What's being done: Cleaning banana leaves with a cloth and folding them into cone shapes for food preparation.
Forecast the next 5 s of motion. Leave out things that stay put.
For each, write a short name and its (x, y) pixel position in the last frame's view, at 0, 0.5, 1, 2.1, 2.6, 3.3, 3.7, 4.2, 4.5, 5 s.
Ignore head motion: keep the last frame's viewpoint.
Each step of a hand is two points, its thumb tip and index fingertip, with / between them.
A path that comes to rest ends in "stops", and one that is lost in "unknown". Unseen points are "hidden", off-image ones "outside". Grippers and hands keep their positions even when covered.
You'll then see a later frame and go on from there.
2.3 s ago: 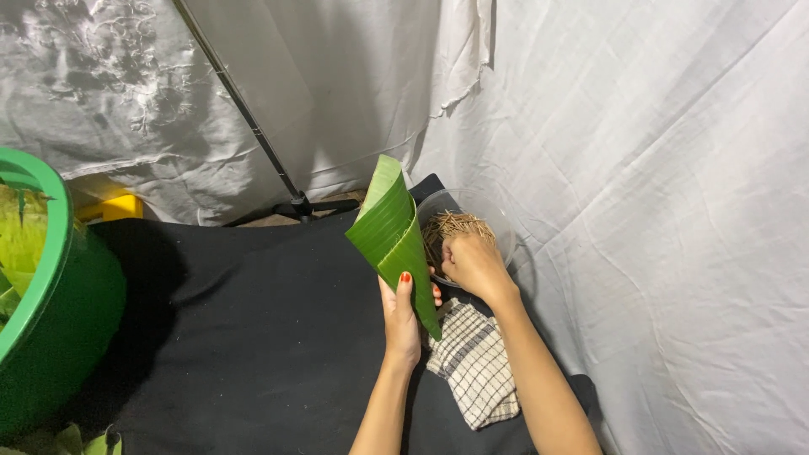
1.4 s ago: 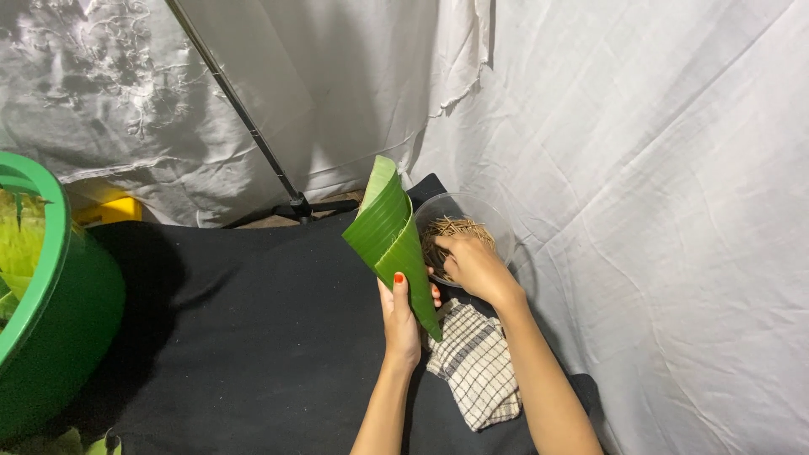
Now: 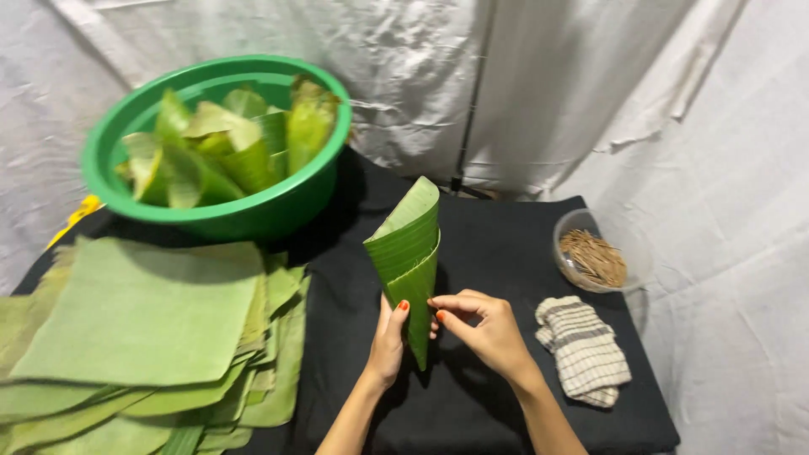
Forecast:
banana leaf cone: (411, 263) (372, 270) (381, 269) (383, 270) (390, 273) stops
small wooden pin: (430, 301) (381, 317) (383, 310) (394, 310) (401, 314) (395, 315) stops
left hand: (404, 304)/(407, 277) (370, 318)/(361, 282) (370, 320)/(356, 285) (373, 319)/(358, 284) (381, 318)/(369, 287) (384, 322)/(370, 288) stops
right hand: (441, 317)/(431, 304) (397, 329)/(385, 316) (400, 319)/(391, 309) (410, 316)/(402, 307) (405, 322)/(409, 316) (401, 323)/(402, 322) (399, 321)/(397, 312) (397, 319)/(397, 314) (397, 318)/(400, 318) (400, 321)/(400, 309)

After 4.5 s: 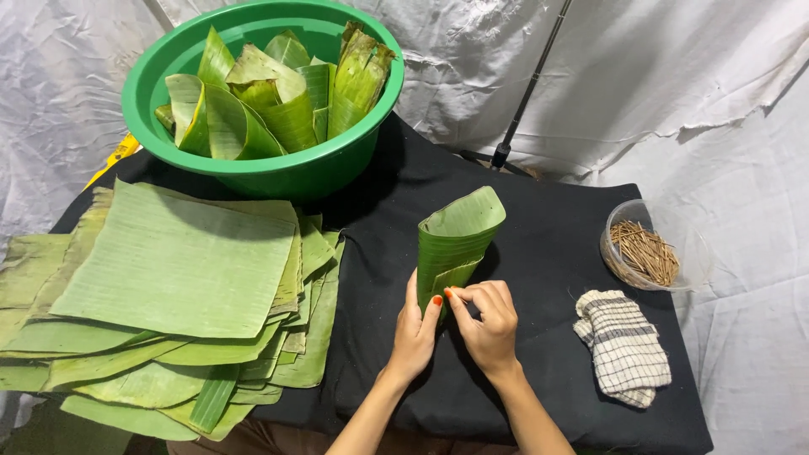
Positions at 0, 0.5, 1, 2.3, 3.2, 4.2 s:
banana leaf cone: (454, 250) (448, 248) (446, 249) (452, 252) (451, 249) (439, 237)
small wooden pin: (446, 288) (449, 288) (450, 287) (461, 279) (462, 277) hidden
left hand: (439, 301)/(427, 263) (434, 301)/(422, 263) (430, 299)/(420, 264) (447, 283)/(447, 252) (446, 281)/(445, 249) (442, 283)/(436, 252)
right hand: (450, 296)/(455, 295) (454, 299)/(456, 286) (457, 294)/(454, 288) (469, 275)/(462, 275) (465, 276)/(464, 272) (438, 305)/(467, 253)

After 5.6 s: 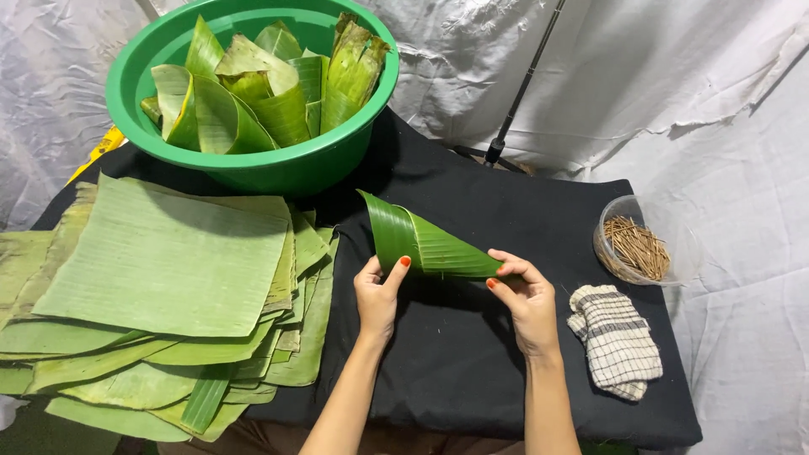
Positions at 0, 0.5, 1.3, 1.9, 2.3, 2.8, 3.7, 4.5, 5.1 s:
banana leaf cone: (422, 244) (429, 247) (426, 250) (438, 245) (443, 252) (433, 256) (428, 263) (426, 250) (423, 258)
left hand: (410, 261)/(406, 258) (421, 271)/(413, 258) (424, 277)/(408, 251) (417, 263)/(373, 236) (418, 267)/(355, 236) (418, 270)/(395, 258) (401, 275)/(396, 254) (418, 275)/(396, 235) (400, 274)/(397, 253)
right hand: (488, 279)/(497, 274) (513, 267)/(516, 255) (509, 269)/(517, 260) (515, 276)/(541, 279) (514, 287)/(544, 297) (500, 296)/(534, 313) (481, 326)/(465, 271) (458, 313)/(457, 269) (492, 294)/(499, 282)

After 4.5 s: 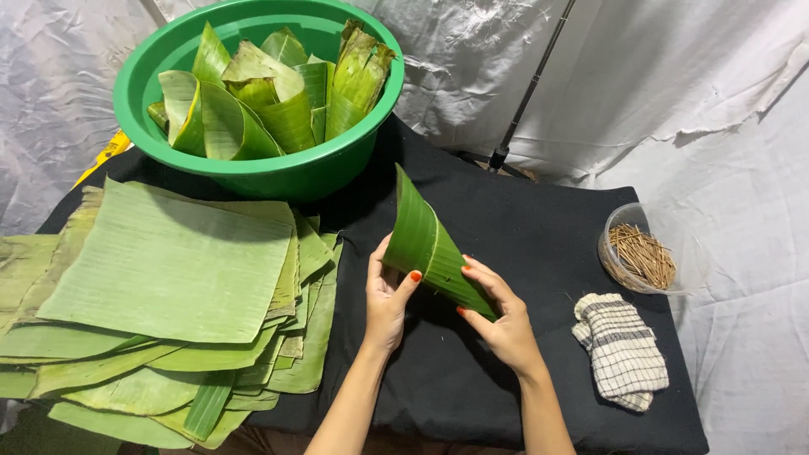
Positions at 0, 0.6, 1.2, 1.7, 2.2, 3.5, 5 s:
banana leaf cone: (430, 252) (427, 259) (405, 259) (406, 265) (419, 267) (417, 255) (422, 253)
left hand: (422, 277)/(400, 237) (404, 275)/(401, 255) (392, 282)/(388, 253) (410, 293)/(402, 253) (423, 292)/(410, 255) (409, 281)/(408, 250) (413, 279)/(380, 242)
right hand: (462, 314)/(461, 271) (496, 296)/(503, 284) (480, 313)/(486, 314) (460, 320)/(464, 269) (444, 318)/(456, 266) (472, 303)/(481, 275) (472, 299)/(473, 277)

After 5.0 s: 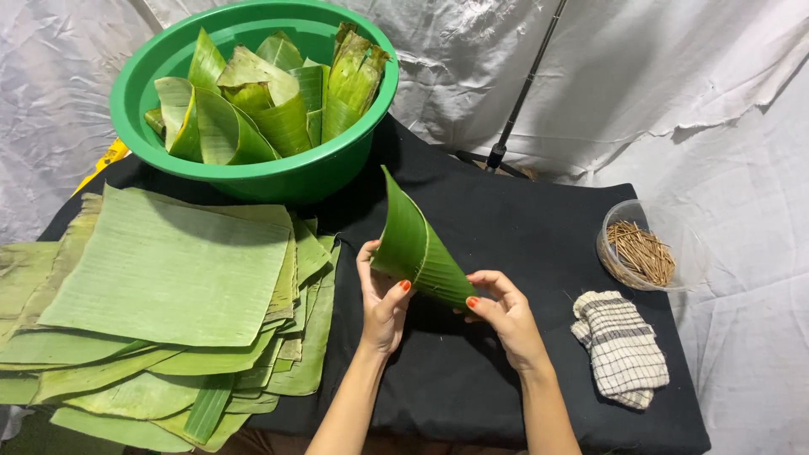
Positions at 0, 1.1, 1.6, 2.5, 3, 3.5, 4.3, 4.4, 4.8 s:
banana leaf cone: (420, 253) (414, 269) (410, 252) (418, 246) (434, 255) (431, 273) stops
left hand: (411, 279)/(378, 242) (440, 298)/(391, 239) (409, 265)/(376, 242) (395, 256)/(358, 238) (365, 256)/(357, 240) (388, 255)/(375, 235) (400, 261)/(372, 234) (398, 264)/(377, 235) (406, 272)/(375, 234)
right hand: (470, 298)/(471, 277) (451, 311)/(456, 279) (467, 294)/(474, 271) (493, 289)/(493, 274) (507, 289)/(524, 288) (511, 284)/(517, 256) (514, 279)/(517, 256) (513, 281)/(516, 257) (512, 276)/(514, 267)

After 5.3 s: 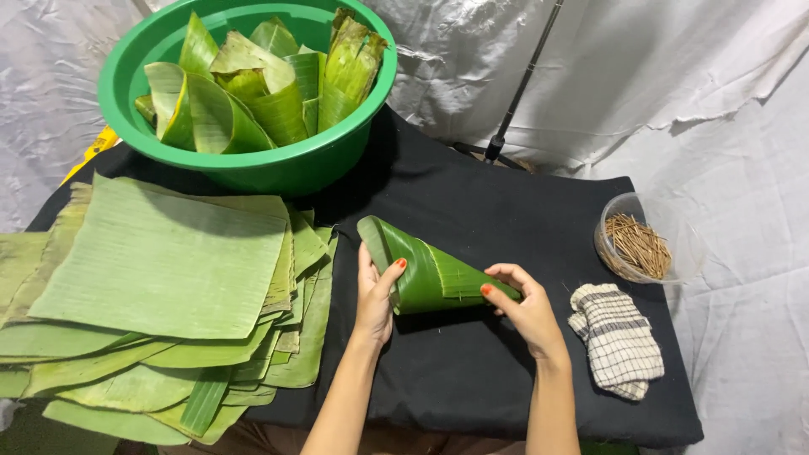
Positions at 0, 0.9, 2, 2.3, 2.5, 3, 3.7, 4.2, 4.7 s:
banana leaf cone: (430, 273) (417, 256) (191, 30) (192, 49) (186, 55) (199, 84) (211, 84) stops
left hand: (406, 264)/(372, 233) (384, 289)/(364, 232) (162, 120)/(86, 34) (203, 129)/(153, 71) (223, 136)/(141, 85) (216, 128)/(200, 101) (103, 232)/(70, 212) (94, 260)/(66, 257) (70, 256)/(71, 258)
right hand: (482, 289)/(487, 272) (454, 309)/(453, 272) (212, 126)/(223, 48) (225, 137)/(219, 38) (230, 147)/(213, 50) (230, 137)/(213, 99) (266, 241)/(271, 229) (268, 249)/(289, 227) (270, 250)/(302, 215)

